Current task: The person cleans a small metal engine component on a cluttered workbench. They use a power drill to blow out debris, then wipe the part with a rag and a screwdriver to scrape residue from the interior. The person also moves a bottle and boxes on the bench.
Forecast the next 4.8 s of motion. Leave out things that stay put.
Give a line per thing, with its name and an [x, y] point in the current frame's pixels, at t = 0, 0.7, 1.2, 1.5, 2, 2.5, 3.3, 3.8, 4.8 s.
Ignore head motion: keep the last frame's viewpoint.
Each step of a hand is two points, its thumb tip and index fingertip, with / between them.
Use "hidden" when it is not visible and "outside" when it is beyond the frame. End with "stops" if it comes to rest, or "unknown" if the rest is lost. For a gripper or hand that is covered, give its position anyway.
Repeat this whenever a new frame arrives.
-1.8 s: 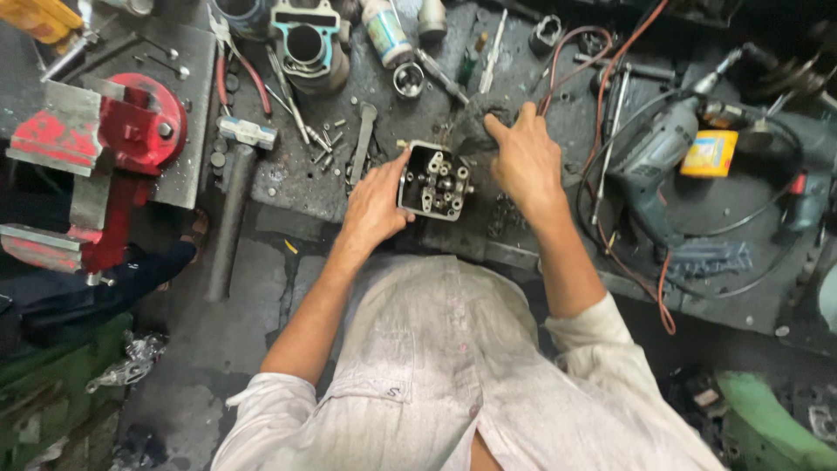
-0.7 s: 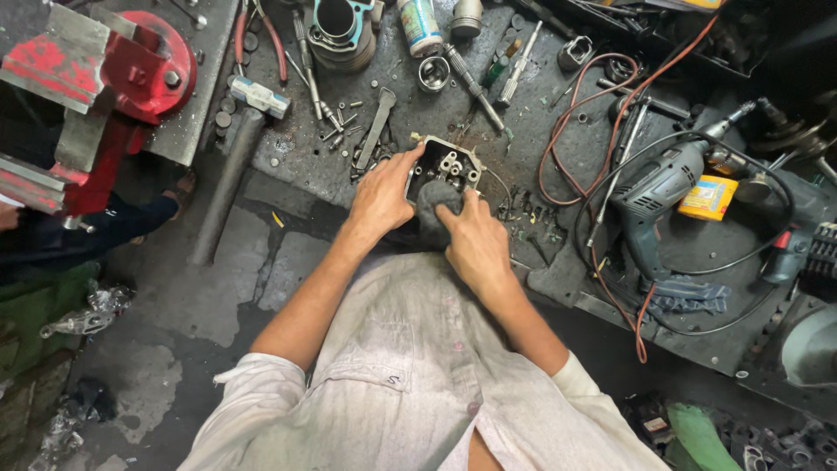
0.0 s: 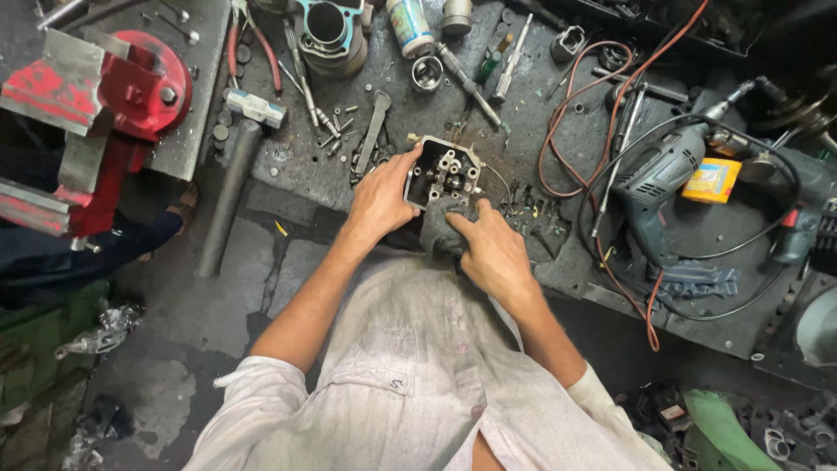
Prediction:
dark grey rag: [442, 225] [429, 238] [425, 225] [438, 221] [445, 248] [449, 251] [442, 244] [480, 195] [321, 97]
metal engine cylinder head: [443, 175] [445, 180] [447, 186] [448, 190] [446, 195] [440, 188] [434, 181] [436, 181] [448, 176]
left hand: [417, 208]/[417, 145] [417, 210]/[420, 150] [417, 215]/[421, 155] [419, 226]/[422, 160] [418, 227]/[418, 162] [414, 220]/[412, 157] [407, 216]/[409, 149] [408, 211]/[411, 151] [302, 133]/[292, 89]
right hand: [475, 249]/[451, 214] [460, 271]/[447, 235] [456, 270]/[451, 236] [466, 267]/[460, 230] [476, 290]/[458, 249] [467, 284]/[457, 250] [446, 263]/[428, 243] [483, 230]/[477, 204] [457, 249]/[442, 215]

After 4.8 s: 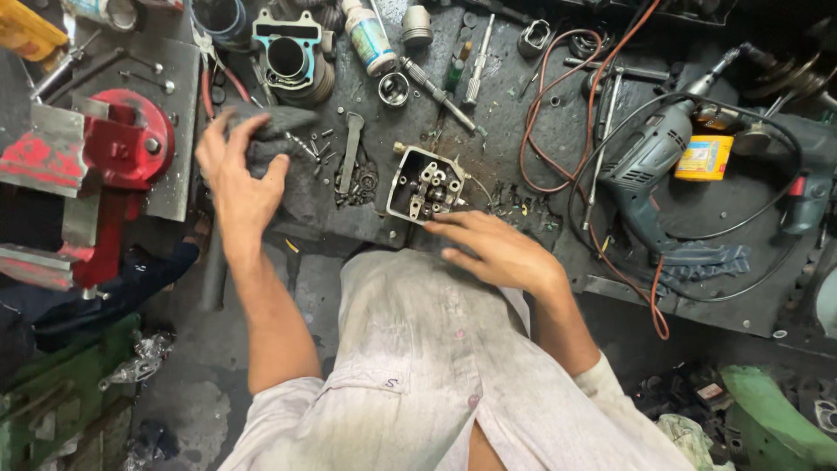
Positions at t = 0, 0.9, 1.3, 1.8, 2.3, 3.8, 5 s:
dark grey rag: [275, 137] [246, 138] [246, 138] [288, 155] [439, 217] [360, 224] [347, 165]
left hand: [279, 163]/[262, 125] [395, 160]/[397, 151] [320, 155]/[296, 130] [290, 143]/[281, 130] [433, 204]/[424, 179] [400, 151]/[423, 140] [194, 50]/[149, 29]
right hand: [443, 258]/[426, 227] [436, 187]/[442, 177] [490, 163]/[496, 150] [479, 174]/[466, 177] [416, 210]/[407, 185] [398, 254]/[379, 221] [469, 183]/[453, 179]

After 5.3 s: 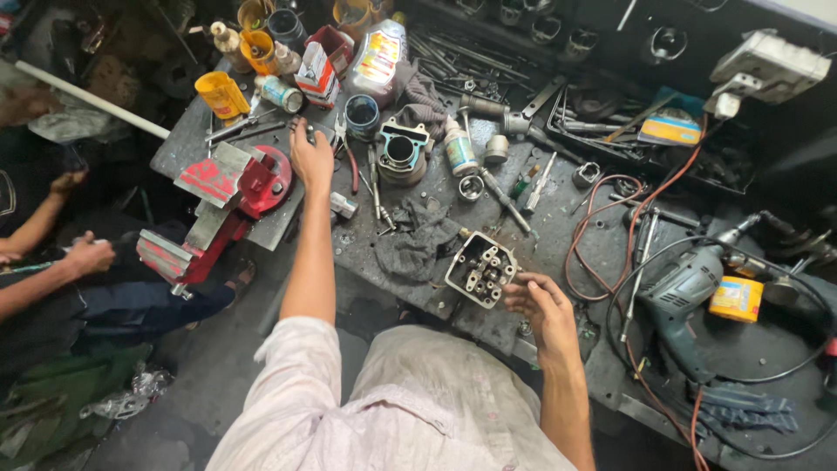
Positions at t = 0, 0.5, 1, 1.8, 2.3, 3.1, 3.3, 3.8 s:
thin metal engine valves: [310, 132] [344, 229] [364, 296] [346, 344] [208, 440] outside outside outside
left hand: [318, 116]/[300, 100] [325, 221]/[337, 204] [345, 301]/[350, 279] [363, 331]/[365, 313] [242, 421]/[246, 412] outside outside outside
right hand: [534, 285]/[519, 278] [522, 274]/[507, 271] [465, 286]/[454, 288] [312, 322]/[307, 334] [149, 443]/[160, 454] [119, 433]/[133, 420] outside outside

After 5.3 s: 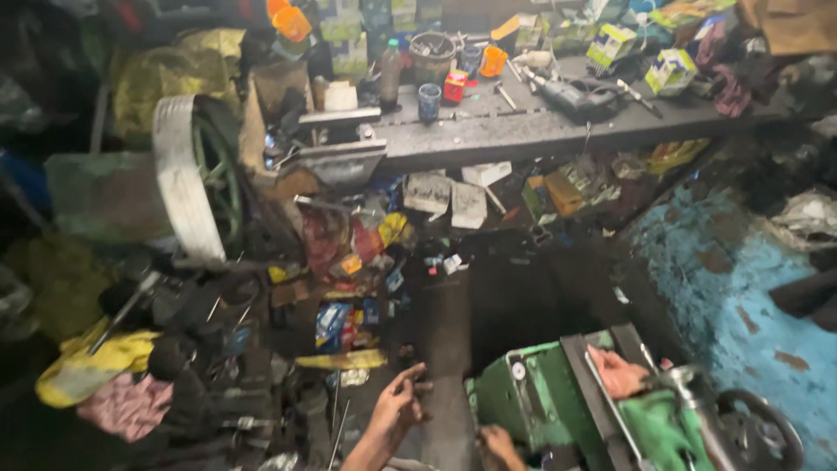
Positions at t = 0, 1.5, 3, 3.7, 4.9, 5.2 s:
thin metal engine valves: [418, 390] [484, 157] [406, 142] [399, 149] hidden hidden
left hand: [410, 378]/[423, 367] [471, 152]/[481, 153] [417, 141]/[417, 134] [408, 147]/[408, 143] unknown
right hand: [473, 411]/[471, 416] [535, 208]/[528, 210] [439, 90]/[433, 90] [476, 108]/[470, 110] [553, 62]/[551, 57] [603, 7]/[641, 5]

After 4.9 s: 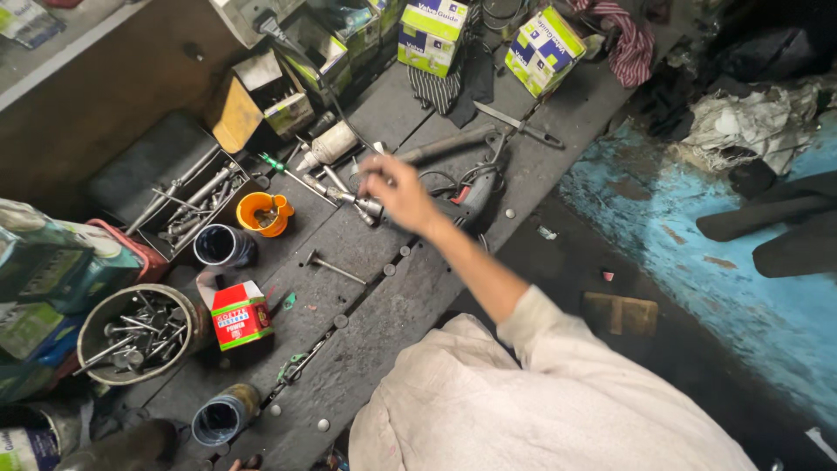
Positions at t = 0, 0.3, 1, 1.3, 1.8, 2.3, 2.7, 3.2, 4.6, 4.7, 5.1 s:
thin metal engine valves: hidden hidden outside outside outside [323, 341] [383, 339] [383, 350] [349, 367] [346, 365] [339, 319]
right hand: [367, 179]/[358, 169] outside [410, 60]/[397, 4] [411, 61]/[392, 11] [395, 101]/[377, 61] [359, 276]/[334, 254] [393, 345]/[349, 336] [401, 333]/[361, 324] [364, 361]/[362, 368] [357, 354]/[363, 362] [344, 319]/[350, 327]

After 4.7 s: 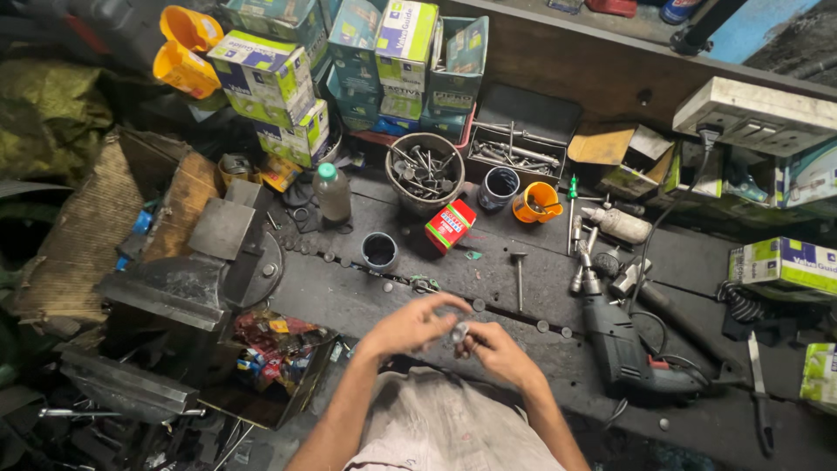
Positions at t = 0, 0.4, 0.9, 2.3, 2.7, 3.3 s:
thin metal engine valves: [460, 335] [484, 309] [477, 307] [481, 309] [509, 324] [490, 289]
plastic bottle with green cap: [332, 194] [332, 194] [323, 199] [322, 280] stops
teal cardboard box: hidden hidden hidden hidden outside [402, 7]
left hand: [453, 318]/[463, 313] [340, 214]/[296, 198] [341, 207]/[304, 181] unknown
right hand: [463, 339]/[459, 348] [486, 314]/[481, 321] [479, 312]/[475, 320] [485, 315]/[478, 321] [508, 331]/[497, 329] [493, 293]/[485, 301]

